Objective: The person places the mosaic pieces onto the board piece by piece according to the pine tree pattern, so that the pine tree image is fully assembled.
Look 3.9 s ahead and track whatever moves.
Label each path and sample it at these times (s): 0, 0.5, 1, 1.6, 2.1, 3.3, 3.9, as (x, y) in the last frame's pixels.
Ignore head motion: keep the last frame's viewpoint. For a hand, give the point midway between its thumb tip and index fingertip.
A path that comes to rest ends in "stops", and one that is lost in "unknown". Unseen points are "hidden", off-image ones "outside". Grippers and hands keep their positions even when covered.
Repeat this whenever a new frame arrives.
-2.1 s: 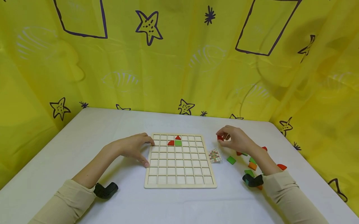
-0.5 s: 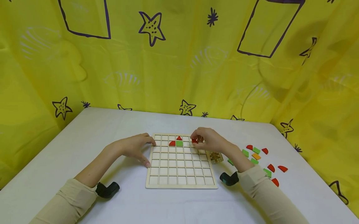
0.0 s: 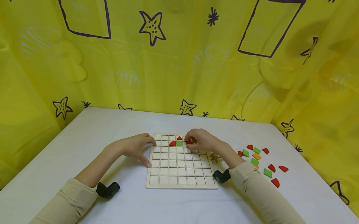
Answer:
right hand: (188, 145) (187, 145) (195, 142) (210, 142) (223, 144) (257, 149) (259, 157)

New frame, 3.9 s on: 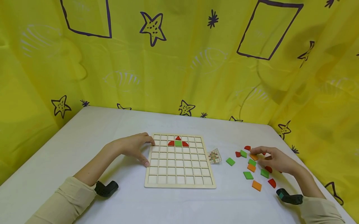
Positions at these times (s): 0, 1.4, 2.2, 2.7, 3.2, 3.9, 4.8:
orange square tile: (254, 157) (253, 157) (248, 149) (233, 145) (221, 143) (203, 143) (185, 147)
right hand: (256, 158) (255, 158) (250, 151) (236, 147) (224, 145) (206, 145) (186, 150)

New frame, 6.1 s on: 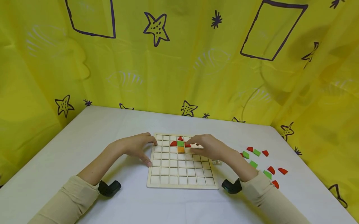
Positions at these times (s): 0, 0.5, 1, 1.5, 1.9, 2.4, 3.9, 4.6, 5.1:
green square tile: (233, 163) (233, 163) (233, 163) (233, 163) (233, 163) (233, 162) (220, 150) (202, 147) (194, 149)
right hand: (191, 149) (205, 148) (219, 150) (230, 157) (233, 162) (234, 164) (223, 152) (205, 149) (195, 152)

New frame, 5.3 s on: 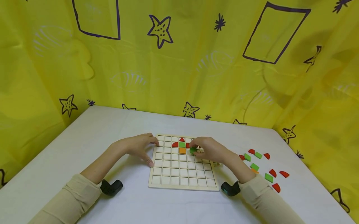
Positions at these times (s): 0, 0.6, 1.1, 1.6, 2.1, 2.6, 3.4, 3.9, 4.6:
green square tile: hidden hidden hidden hidden hidden (247, 156) (247, 156) (245, 152) (234, 148)
right hand: (194, 153) (191, 153) (202, 149) (221, 149) (235, 151) (246, 156) (248, 158) (247, 155) (236, 150)

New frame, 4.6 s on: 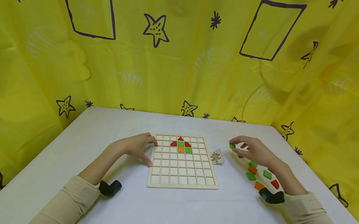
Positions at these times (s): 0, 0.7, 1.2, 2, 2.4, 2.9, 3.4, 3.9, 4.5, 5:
green square tile: (232, 146) (219, 146) (210, 145) (197, 144) (188, 144) (179, 146) (175, 148) stops
right hand: (235, 148) (222, 149) (213, 148) (199, 148) (190, 147) (179, 150) (175, 152) (177, 151) (206, 150) (230, 151)

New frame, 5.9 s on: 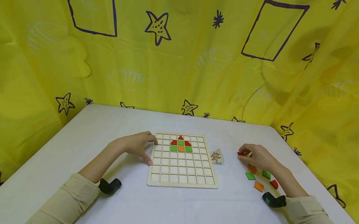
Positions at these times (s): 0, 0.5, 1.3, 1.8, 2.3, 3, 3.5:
red quarter-circle tile: (241, 154) (238, 154) (222, 143) (208, 143) (200, 146) (195, 149) (196, 150)
right hand: (241, 158) (239, 157) (225, 146) (211, 145) (202, 148) (196, 152) (204, 149)

